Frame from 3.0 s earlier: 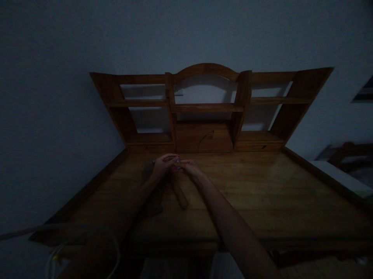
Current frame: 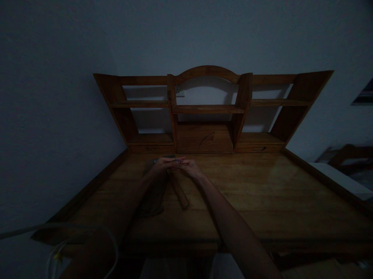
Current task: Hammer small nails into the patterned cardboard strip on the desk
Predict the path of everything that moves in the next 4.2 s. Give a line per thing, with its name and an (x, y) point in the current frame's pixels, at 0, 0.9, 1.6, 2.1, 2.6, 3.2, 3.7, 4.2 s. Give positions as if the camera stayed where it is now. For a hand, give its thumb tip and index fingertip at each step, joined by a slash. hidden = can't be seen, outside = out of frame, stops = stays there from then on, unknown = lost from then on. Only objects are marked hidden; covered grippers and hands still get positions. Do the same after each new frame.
bunch of small nails: (177, 163) (174, 158) (169, 160) (167, 161) (162, 162) (157, 162) hidden hidden
left hand: (179, 162)/(182, 160) (176, 159)/(176, 156) (171, 161)/(174, 158) (167, 156)/(169, 155) (162, 159)/(164, 153) (159, 158)/(160, 155) (159, 155)/(157, 158) (162, 158)/(164, 156)
right hand: (176, 165)/(175, 166) (186, 160)/(182, 146) (174, 167)/(168, 158) (190, 156)/(187, 146) (183, 159)/(180, 153) (171, 179)/(169, 171) (172, 179)/(172, 175) (170, 186)/(170, 185)

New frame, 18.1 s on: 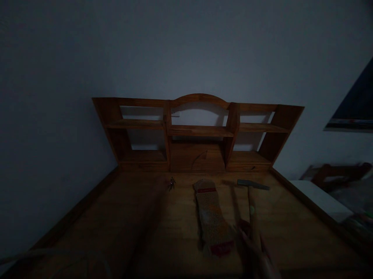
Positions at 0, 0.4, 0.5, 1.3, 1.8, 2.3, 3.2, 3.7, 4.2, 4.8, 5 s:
wooden-handled hammer: hidden (250, 213) (250, 214) (248, 212) (247, 212) (247, 212) (248, 212) (247, 211) (231, 192) (218, 201) (220, 193)

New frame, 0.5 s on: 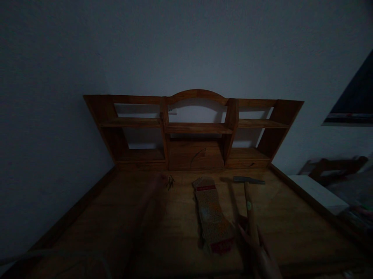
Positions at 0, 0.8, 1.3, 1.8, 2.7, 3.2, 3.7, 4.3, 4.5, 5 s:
wooden-handled hammer: (250, 211) (248, 209) (247, 209) (246, 209) (247, 209) (247, 208) (230, 190) (217, 199) (219, 191) (214, 201)
single small nail: hidden (198, 180) (199, 182) (198, 182) (198, 180) (198, 181) (200, 185) (199, 187) stops
left hand: (174, 177)/(171, 183) (200, 185)/(200, 186) (200, 186)/(200, 187) (200, 185)/(199, 186) (197, 183)/(199, 185) (198, 186)/(200, 187) stops
right hand: (245, 229)/(242, 220) (244, 226)/(242, 219) (243, 225)/(241, 218) (243, 226)/(241, 218) (243, 228)/(247, 223) (242, 228)/(246, 222) (238, 226)/(236, 216) (223, 224)/(226, 211) (226, 221)/(229, 207) (222, 224)/(224, 212)

